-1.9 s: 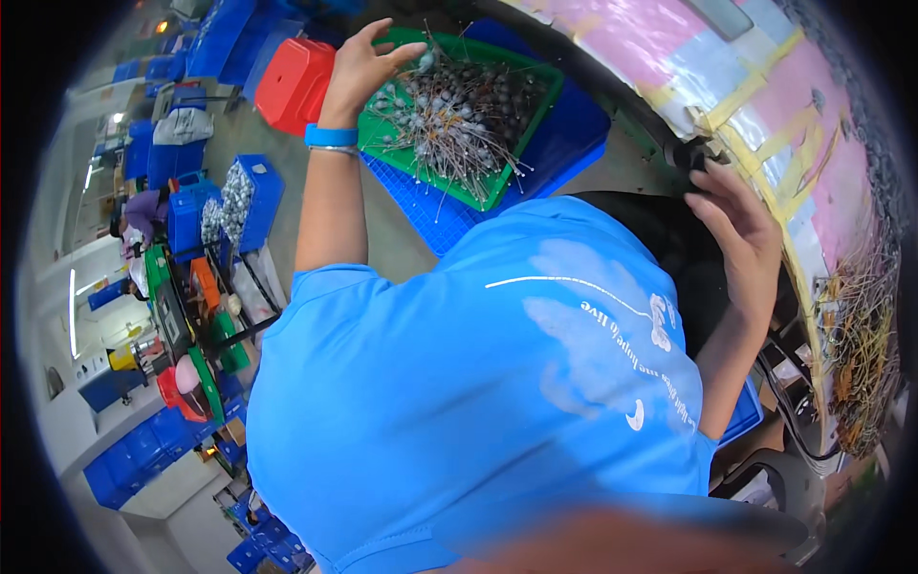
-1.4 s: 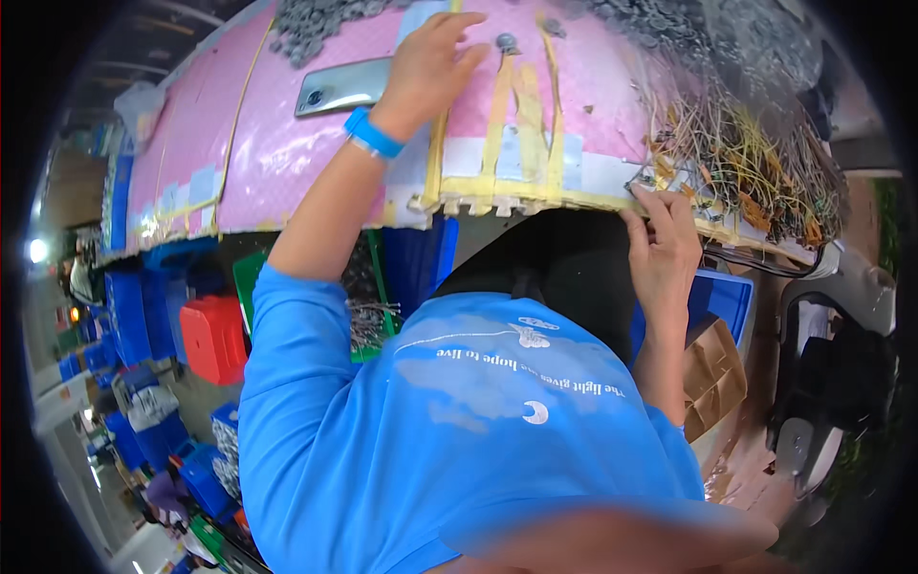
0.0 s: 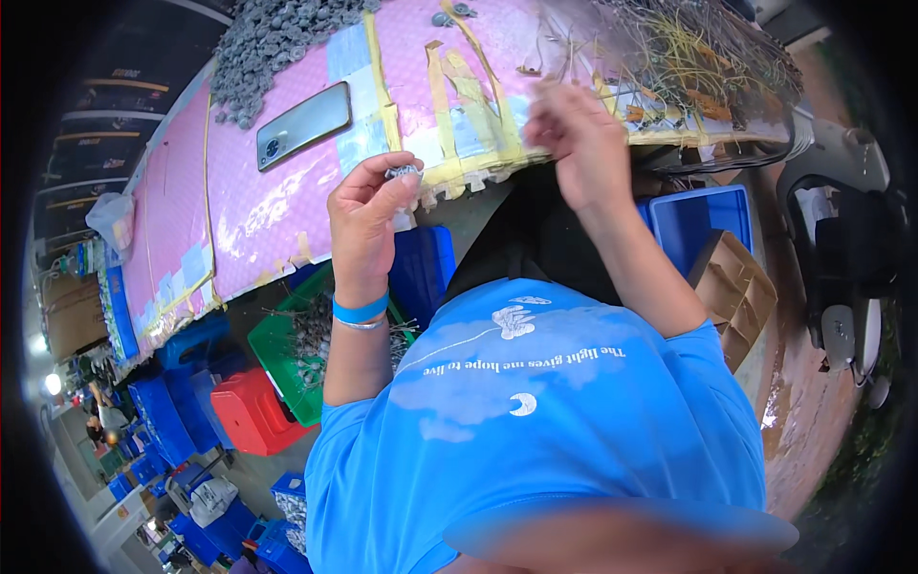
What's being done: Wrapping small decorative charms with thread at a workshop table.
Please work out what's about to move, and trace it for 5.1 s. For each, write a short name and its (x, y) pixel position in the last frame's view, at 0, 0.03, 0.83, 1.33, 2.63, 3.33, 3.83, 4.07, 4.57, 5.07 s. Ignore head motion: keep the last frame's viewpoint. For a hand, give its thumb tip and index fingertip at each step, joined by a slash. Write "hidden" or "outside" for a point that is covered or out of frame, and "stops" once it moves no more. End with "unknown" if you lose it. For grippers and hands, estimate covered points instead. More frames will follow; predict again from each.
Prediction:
grey grooved charm base: (403, 172) (403, 173) (492, 186) (493, 162) (506, 188) (457, 180) (460, 168) (446, 167) (461, 173) (484, 171)
thin yellow and grey cord: hidden hidden hidden (504, 172) (507, 168) (476, 217) (479, 207) (470, 208) hidden hidden
grey domed charm cap: (463, 10) (463, 10) hidden hidden hidden hidden (481, 16) (457, 41) (465, 165) (484, 166)
left hand: (410, 177)/(406, 152) (411, 179)/(408, 153) (501, 192)/(502, 162) (493, 179)/(489, 133) (491, 176)/(503, 159) (464, 200)/(454, 154) (468, 188)/(454, 143) (457, 186)/(437, 140) (474, 193)/(452, 149) (482, 189)/(473, 146)
right hand: (554, 94)/(536, 90) (568, 93)/(551, 87) (604, 29)/(584, 27) (523, 165)/(521, 170) (512, 137)/(493, 140) (466, 8)/(473, 4) (489, 17)/(486, 7) (468, 47)/(461, 31) (487, 180)/(472, 154) (500, 166)/(487, 149)

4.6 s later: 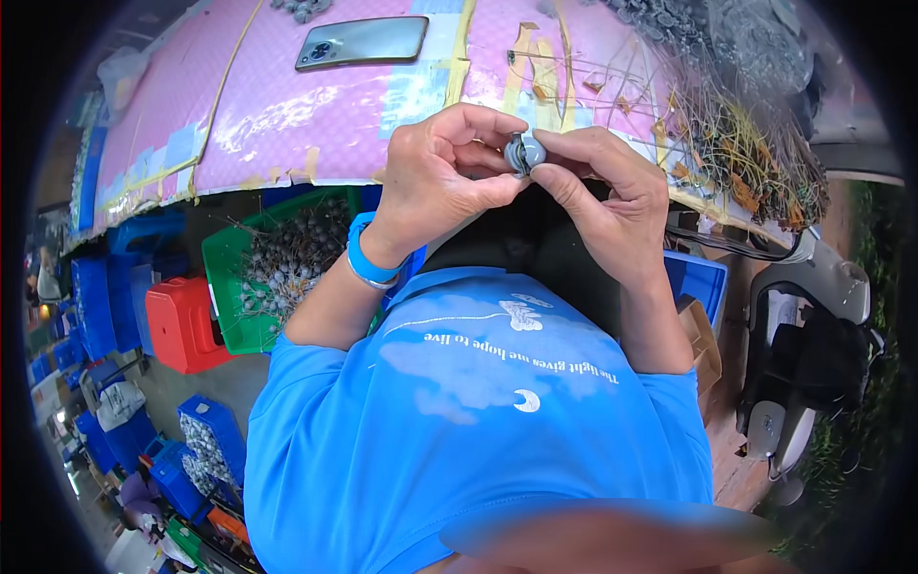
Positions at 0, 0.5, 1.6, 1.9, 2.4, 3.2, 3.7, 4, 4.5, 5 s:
grey grooved charm base: (516, 155) (535, 162) (542, 197) (535, 218) (443, 213) hidden hidden hidden hidden hidden
thin yellow and grey cord: hidden hidden (579, 187) (569, 216) (472, 198) hidden hidden hidden hidden hidden
grey domed charm cap: (532, 149) (539, 157) (545, 194) (536, 216) (445, 212) hidden hidden hidden hidden hidden
grey grooved charm base: hidden hidden hidden hidden hidden hidden (426, 4) (525, 109) (530, 136) (551, 190)
thin yellow and grey cord: hidden hidden hidden hidden hidden hidden (578, 98) (582, 144) (550, 171) (552, 231)
left hand: (520, 179)/(518, 128) (525, 177)/(539, 135) (523, 213)/(527, 184) (520, 228)/(525, 199) (428, 231)/(427, 208) (310, 12)/(309, 6) (418, 4)/outside (523, 112)/(533, 87) (521, 132)/(537, 111) (546, 169)/(563, 161)
right hand: (542, 173)/(540, 142) (554, 164)/(546, 143) (565, 207)/(559, 179) (556, 230)/(550, 198) (487, 191)/(473, 178) (635, 28)/(636, 22) (618, 106)/(617, 96) (592, 149)/(595, 135) (559, 185)/(564, 174) (567, 148)/(548, 130)

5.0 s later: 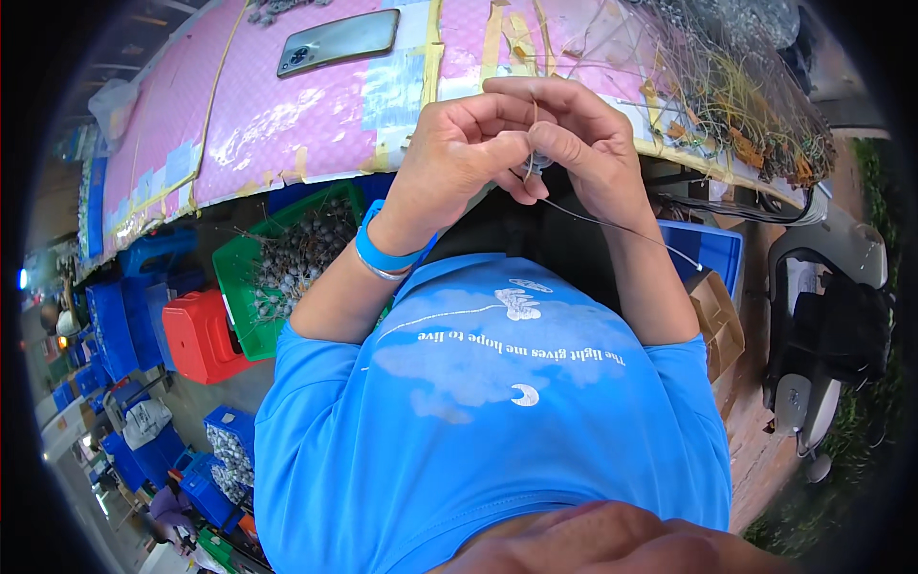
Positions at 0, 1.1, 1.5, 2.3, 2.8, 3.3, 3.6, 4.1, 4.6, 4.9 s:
grey grooved charm base: (536, 158) (478, 119) (495, 112) (490, 136) (536, 136) (523, 120) (509, 152) (428, 198) hidden hidden
thin yellow and grey cord: (542, 199) (520, 135) (532, 135) hidden hidden (547, 96) (549, 151) (449, 184) hidden hidden
grey domed charm cap: hidden outside outside (500, 130) (536, 130) (523, 116) (505, 151) (419, 204) hidden hidden
left hand: (527, 136)/(547, 128) (486, 142)/(481, 95) (504, 135)/(499, 91) (495, 153)/(489, 111) (522, 152)/(536, 102) (520, 141)/(509, 106) (494, 172)/(490, 145) (406, 212)/(408, 192) (248, 215)/(211, 200) (371, 2)/outside
right hand: (547, 112)/(525, 97) outside outside (517, 145)/(512, 126) (557, 129)/(539, 111) (536, 122)/(529, 93) (528, 163)/(517, 131) (464, 174)/(444, 169) (586, 84)/(589, 72) (576, 87)/(585, 81)

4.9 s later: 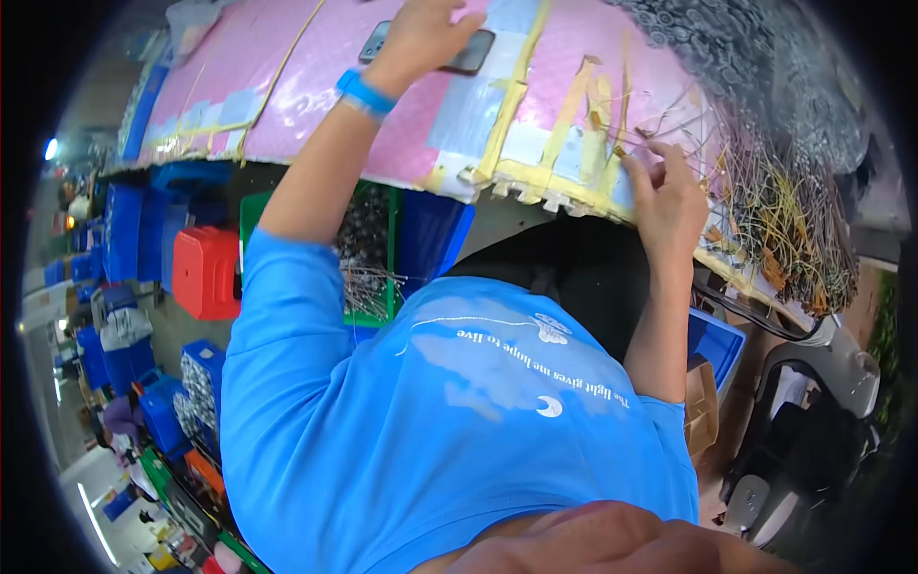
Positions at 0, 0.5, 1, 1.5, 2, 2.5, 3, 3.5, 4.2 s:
grey grooved charm base: hidden hidden (560, 52) (606, 167) (597, 164) (604, 227) (596, 209) (555, 173) (575, 161)
thin yellow and grey cord: hidden (619, 139) (692, 183) (627, 197) (599, 205) (579, 279) (595, 254) (583, 208) hidden
left hand: (472, 13)/outside outside (576, 75)/(578, 49) (601, 185)/(620, 147) (589, 165)/(605, 146) (602, 214)/(623, 205) (593, 200)/(607, 188) (568, 198)/(573, 144) (584, 194)/(584, 152)
right hand: (637, 160)/(647, 156) (622, 146)/(632, 138) (686, 184)/(702, 178) (624, 202)/(628, 198) (595, 218)/(604, 212) (629, 198)/(610, 184) (617, 173)/(605, 165) (633, 48)/(644, 55) (664, 50)/(664, 43)

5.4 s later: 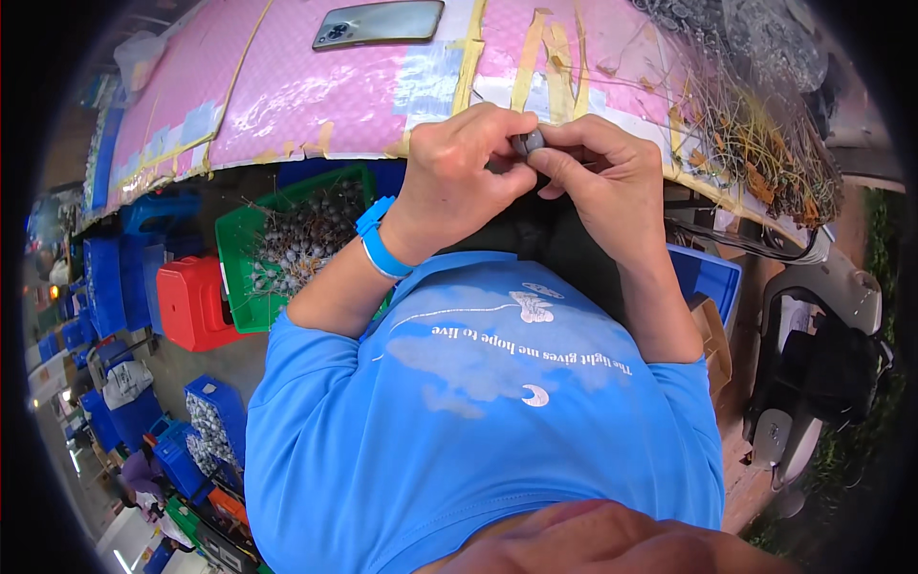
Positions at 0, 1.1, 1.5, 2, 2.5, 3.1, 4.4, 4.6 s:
grey grooved charm base: (521, 143) (543, 124) (512, 139) (479, 188) (296, 252) hidden hidden hidden
thin yellow and grey cord: hidden (580, 110) (532, 132) (509, 183) hidden hidden hidden hidden
grey domed charm cap: (534, 141) (546, 121) (513, 136) (480, 185) (297, 249) hidden hidden hidden
thin yellow and grey cord: hidden hidden hidden hidden hidden (583, 71) (550, 142) (547, 145)
left hand: (524, 157)/(530, 120) (537, 147)/(525, 118) (502, 164)/(496, 140) (460, 213)/(462, 190) (277, 243)/(262, 221) outside (529, 101)/(545, 77) (527, 101)/(541, 79)
right hand: (540, 153)/(537, 134) (579, 114)/(571, 111) (547, 133)/(539, 123) (497, 197)/(481, 179) (543, 100)/(546, 82) (585, 80)/(589, 76) (557, 154)/(564, 150) (559, 156)/(565, 154)

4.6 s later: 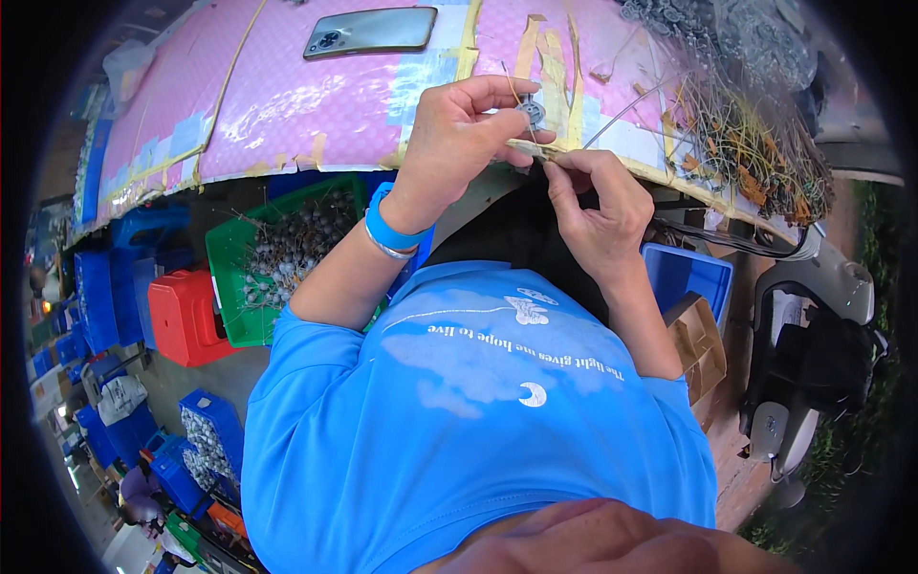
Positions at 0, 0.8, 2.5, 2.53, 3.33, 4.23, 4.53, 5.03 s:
grey grooved charm base: (531, 110) (572, 180) (516, 133) (516, 133) (545, 155) (515, 158) (341, 203) hidden
thin yellow and grey cord: (545, 155) (585, 159) hidden hidden hidden (540, 146) (363, 184) hidden
grey domed charm cap: hidden hidden (538, 83) (536, 96) (550, 150) (518, 153) (343, 199) hidden
left hand: (525, 112)/(538, 88) (564, 166)/(580, 154) (525, 157)/(518, 112) (525, 156)/(518, 110) (535, 167)/(550, 130) (505, 172)/(499, 146) (345, 218)/(336, 201) (307, 88)/(295, 70)
right hand: (557, 166)/(563, 164) (616, 137)/(595, 128) (555, 87)/(553, 64) (553, 101)/(551, 77) (561, 160)/(555, 140) (552, 138)/(545, 128) (553, 116)/(554, 97) (598, 80)/(598, 72)

